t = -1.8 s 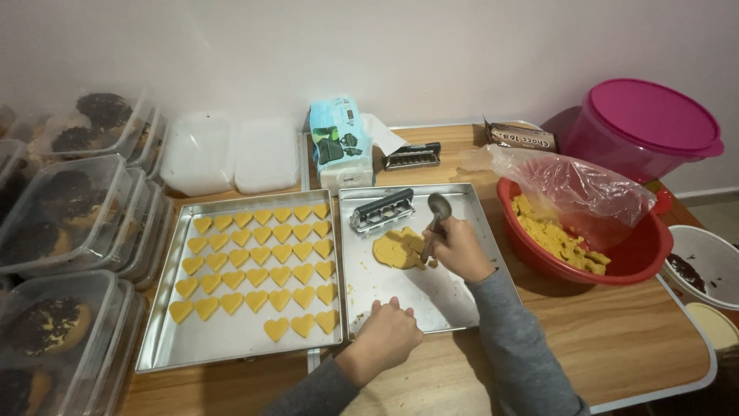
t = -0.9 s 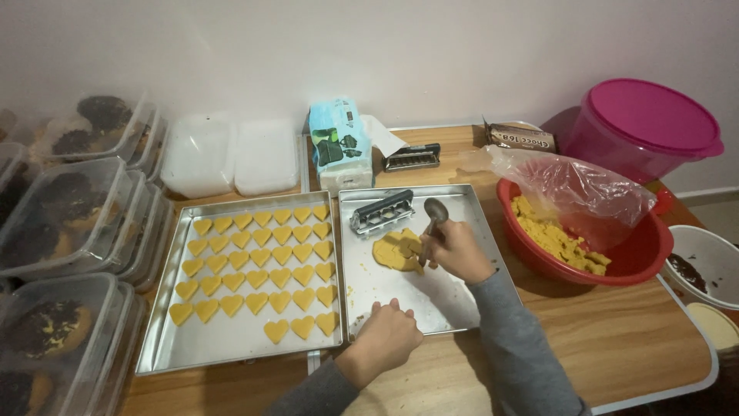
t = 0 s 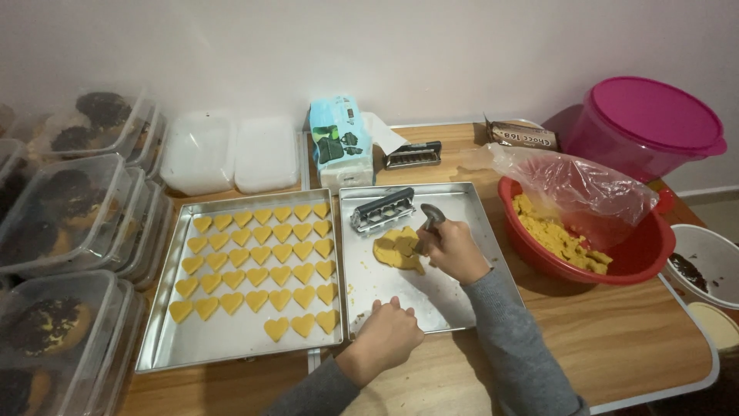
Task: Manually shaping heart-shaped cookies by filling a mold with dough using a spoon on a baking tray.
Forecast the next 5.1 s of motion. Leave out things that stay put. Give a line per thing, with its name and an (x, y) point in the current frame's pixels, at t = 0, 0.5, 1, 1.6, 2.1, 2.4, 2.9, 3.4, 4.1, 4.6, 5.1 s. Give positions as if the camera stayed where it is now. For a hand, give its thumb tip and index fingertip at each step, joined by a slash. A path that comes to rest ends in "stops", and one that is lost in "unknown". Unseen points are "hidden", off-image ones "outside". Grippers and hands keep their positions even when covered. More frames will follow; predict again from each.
metal spoon: (428, 229) (430, 228) (429, 225) (423, 236) (430, 231) (444, 222) (449, 215) (451, 215) (453, 215) (462, 215) (463, 216)
right hand: (422, 234)/(425, 240) (422, 235)/(424, 239) (419, 230)/(424, 239) (423, 249)/(417, 244) (430, 236)/(426, 238) (439, 229)/(441, 235) (440, 223)/(442, 227) (441, 221)/(443, 226) (442, 221)/(443, 227) (452, 221)/(452, 224) (452, 222)/(450, 227)

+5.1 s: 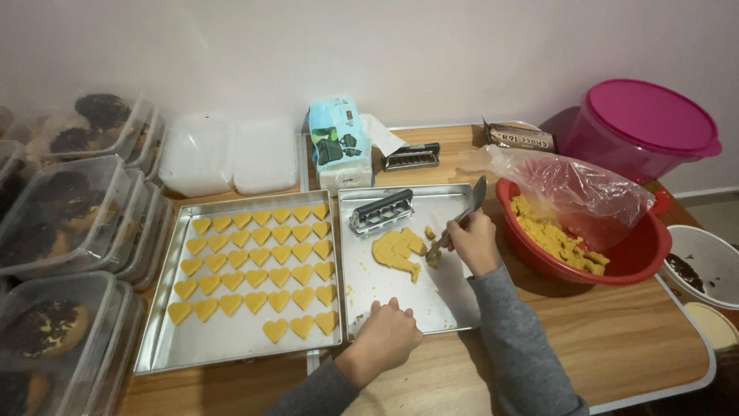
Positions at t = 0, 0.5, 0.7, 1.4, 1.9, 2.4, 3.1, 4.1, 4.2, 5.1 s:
metal spoon: (461, 217) (464, 213) (442, 220) (420, 228) (419, 233) (414, 239) (405, 248) (401, 243) (403, 243) (381, 232)
right hand: (450, 224)/(448, 228) (453, 218)/(451, 224) (431, 227)/(429, 229) (411, 236)/(415, 245) (410, 241)/(412, 247) (407, 245)/(404, 252) (397, 257)/(398, 265) (394, 254)/(386, 248) (396, 249)/(388, 246) (377, 237)/(374, 241)

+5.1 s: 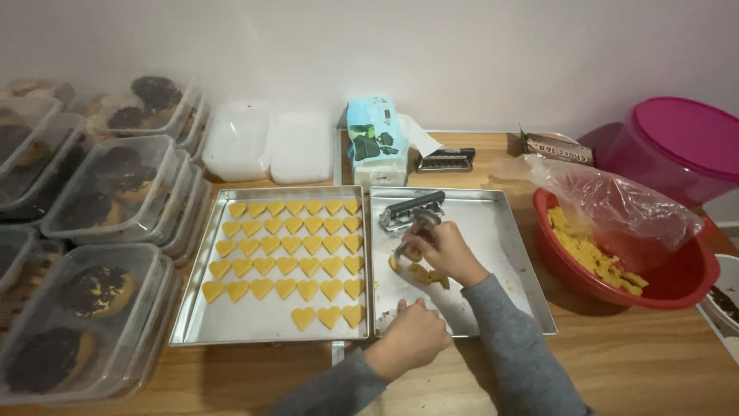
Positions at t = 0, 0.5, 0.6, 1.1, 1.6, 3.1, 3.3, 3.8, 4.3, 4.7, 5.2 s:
metal spoon: (413, 232) (414, 229) (415, 228) (420, 223) (429, 218) (436, 217) (440, 214) (433, 218) (440, 219) (456, 216) (462, 215)
right hand: (409, 237)/(406, 240) (411, 237)/(407, 240) (416, 237)/(407, 238) (419, 232)/(414, 236) (424, 226)/(423, 229) (430, 226)/(430, 230) (431, 224)/(432, 231) (432, 228)/(429, 230) (440, 228)/(435, 231) (447, 225)/(444, 227) (451, 223)/(449, 229)

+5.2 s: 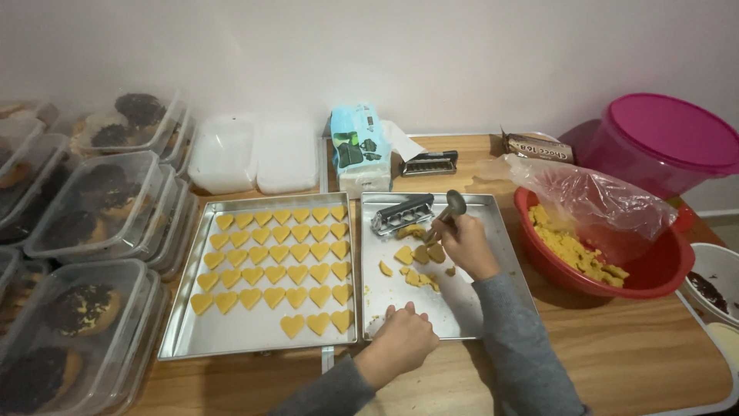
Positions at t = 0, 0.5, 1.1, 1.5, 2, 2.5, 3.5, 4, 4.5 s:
metal spoon: (446, 216) (467, 205) (472, 197) (468, 199) (461, 200) (457, 204) (450, 212) (449, 204) (449, 190)
heart-shaped dough cookie: (436, 252) (436, 252) (436, 252) (436, 252) (436, 252) (436, 252) (444, 245) (474, 245) (440, 271)
left hand: (414, 342)/(416, 347) (415, 341)/(415, 346) (412, 341)/(418, 346) (411, 340)/(418, 348) (410, 341)/(416, 350) (412, 342)/(415, 351) (413, 342)/(416, 349) (441, 285)/(423, 281) (402, 257)/(399, 241)
right hand: (436, 225)/(434, 230) (457, 216)/(452, 217) (463, 196)/(464, 201) (458, 199)/(460, 202) (452, 202)/(454, 203) (450, 205)/(451, 206) (442, 220)/(443, 220) (438, 210)/(442, 214) (439, 189)/(440, 195)

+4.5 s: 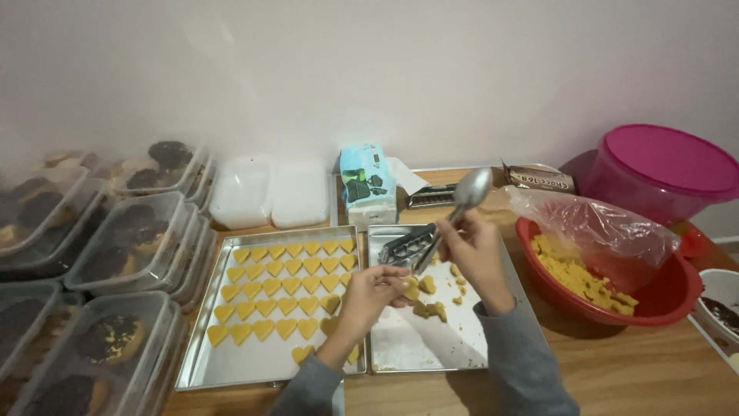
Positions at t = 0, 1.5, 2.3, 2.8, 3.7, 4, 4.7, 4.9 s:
metal spoon: (449, 222) (443, 235) (439, 248) (439, 246) (443, 243) (445, 240) (447, 240) (442, 244)
heart-shaped dough cookie: (410, 288) (408, 288) (405, 281) (404, 282) (402, 280) (399, 278) (395, 269) (395, 269)
left hand: (407, 287)/(404, 272) (412, 291)/(405, 262) (408, 282)/(399, 253) (406, 282)/(399, 256) (404, 282)/(399, 259) (401, 279)/(397, 258) (399, 271)/(395, 257) (396, 271)/(391, 257)
right hand: (439, 221)/(440, 227) (436, 238)/(433, 238) (422, 245)/(417, 245) (425, 244)/(422, 245) (433, 240)/(428, 239) (434, 239)/(431, 239) (435, 233)/(432, 232) (427, 239)/(424, 237)

